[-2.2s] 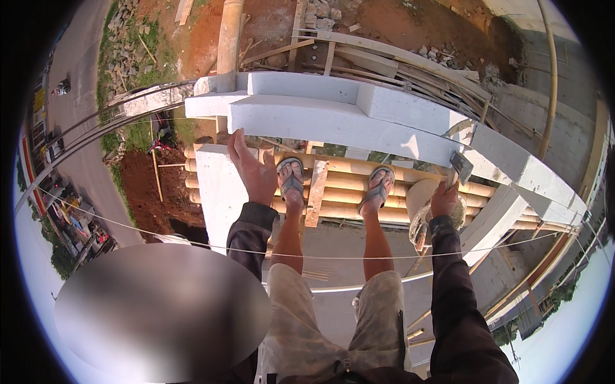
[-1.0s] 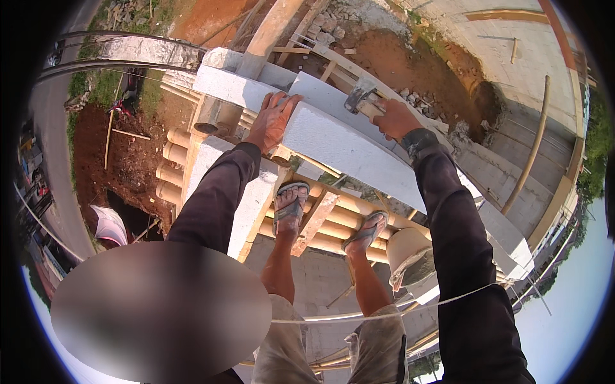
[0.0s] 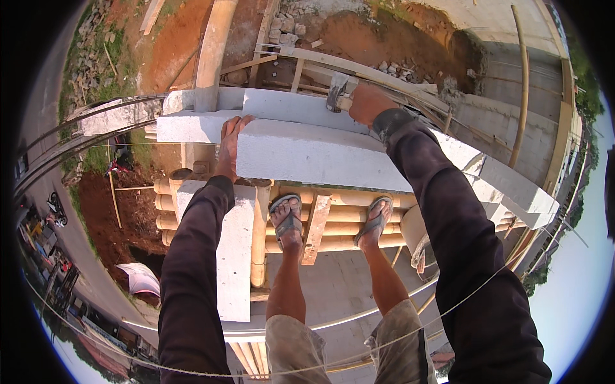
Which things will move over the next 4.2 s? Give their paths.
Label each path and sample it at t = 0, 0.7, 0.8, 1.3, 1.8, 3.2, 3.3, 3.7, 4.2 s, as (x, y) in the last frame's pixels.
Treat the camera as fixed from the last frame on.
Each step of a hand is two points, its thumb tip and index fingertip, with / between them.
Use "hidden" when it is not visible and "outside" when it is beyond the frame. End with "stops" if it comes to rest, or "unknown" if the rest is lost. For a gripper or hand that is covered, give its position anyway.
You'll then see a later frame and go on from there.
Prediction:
hatchet hammer with wooden handle: (343, 99) (353, 115) (357, 107) (339, 95) (227, 83) (210, 160) (317, 187) (443, 211) (447, 200)
left hand: (261, 145)/(254, 121) (255, 143)/(253, 121) (255, 143)/(253, 120) (248, 140)/(246, 113) (313, 113)/(297, 138) (321, 171)/(301, 164) (332, 199)/(295, 192) (391, 182)/(409, 144) (374, 178)/(394, 146)
right hand: (356, 111)/(356, 106) (368, 120)/(367, 115) (370, 116)/(369, 111) (370, 118)/(361, 95) (251, 90)/(234, 76) (262, 213)/(272, 186) (345, 230)/(352, 211) (437, 237)/(439, 235) (434, 221)/(433, 219)

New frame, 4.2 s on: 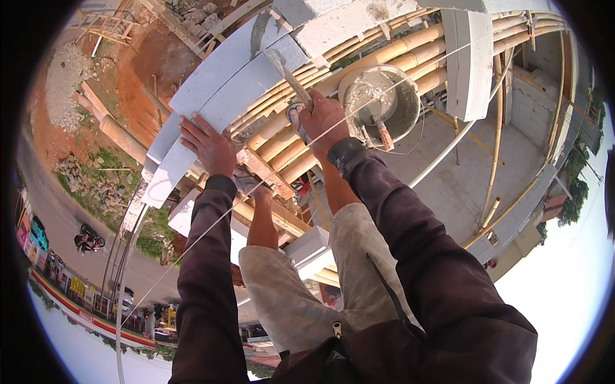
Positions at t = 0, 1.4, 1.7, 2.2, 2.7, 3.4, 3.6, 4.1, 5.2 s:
hatchet hammer with wooden handle: (294, 83) (326, 119) stops
metal mortar trowel: (379, 123) (379, 123) (379, 122) (385, 108) (400, 121) (388, 97) (377, 98) (365, 99) (368, 4)
left hand: (227, 127)/(194, 113) (243, 164)/(219, 136) (354, 244)/(342, 216) (367, 234)/(359, 215) (361, 229)/(356, 215) (348, 244)/(346, 232) (346, 246)/(346, 235) (341, 246)/(343, 235) (346, 241)/(345, 230)
right hand: (303, 111)/(310, 105) (358, 140)/(362, 135) (378, 128)/(382, 127) (391, 122)/(398, 124) (397, 136)/(405, 139) (378, 109)/(380, 109) (369, 118)/(373, 118) (350, 105)/(348, 113) (360, 33)/(354, 36)

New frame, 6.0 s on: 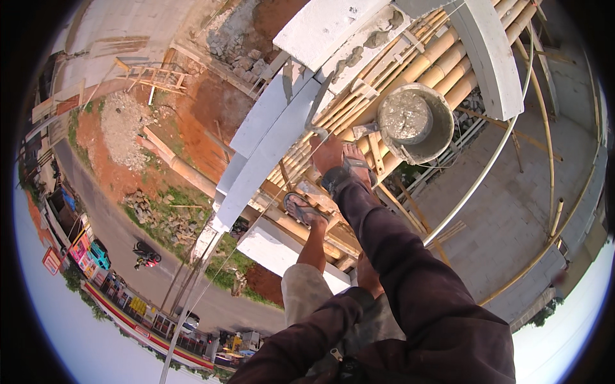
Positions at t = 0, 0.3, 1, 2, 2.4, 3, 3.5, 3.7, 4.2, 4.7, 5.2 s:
metal mortar trowel: (315, 108) (311, 120) (405, 116) (349, 81) (317, 106) (273, 156) (313, 127) (384, 120) (406, 119) (352, 84) (389, 99)
left hand: (398, 268)/(388, 245) (396, 268)/(388, 247) (389, 262)/(389, 251) (396, 256)/(396, 249) (400, 253)/(396, 245) (397, 251)/(394, 244) (397, 252)/(393, 243) (395, 253)/(393, 245) (391, 261)/(390, 251) (394, 257)/(395, 249) (394, 255)/(392, 246)
right hand: (312, 139)/(313, 137) (308, 154)/(307, 153) (405, 133)/(409, 131) (374, 101)/(371, 87) (341, 121)/(333, 110) (296, 158)/(290, 155) (335, 146)/(331, 134) (390, 147)/(397, 137) (410, 135)/(414, 136) (379, 121)/(382, 107) (402, 141)/(407, 132)

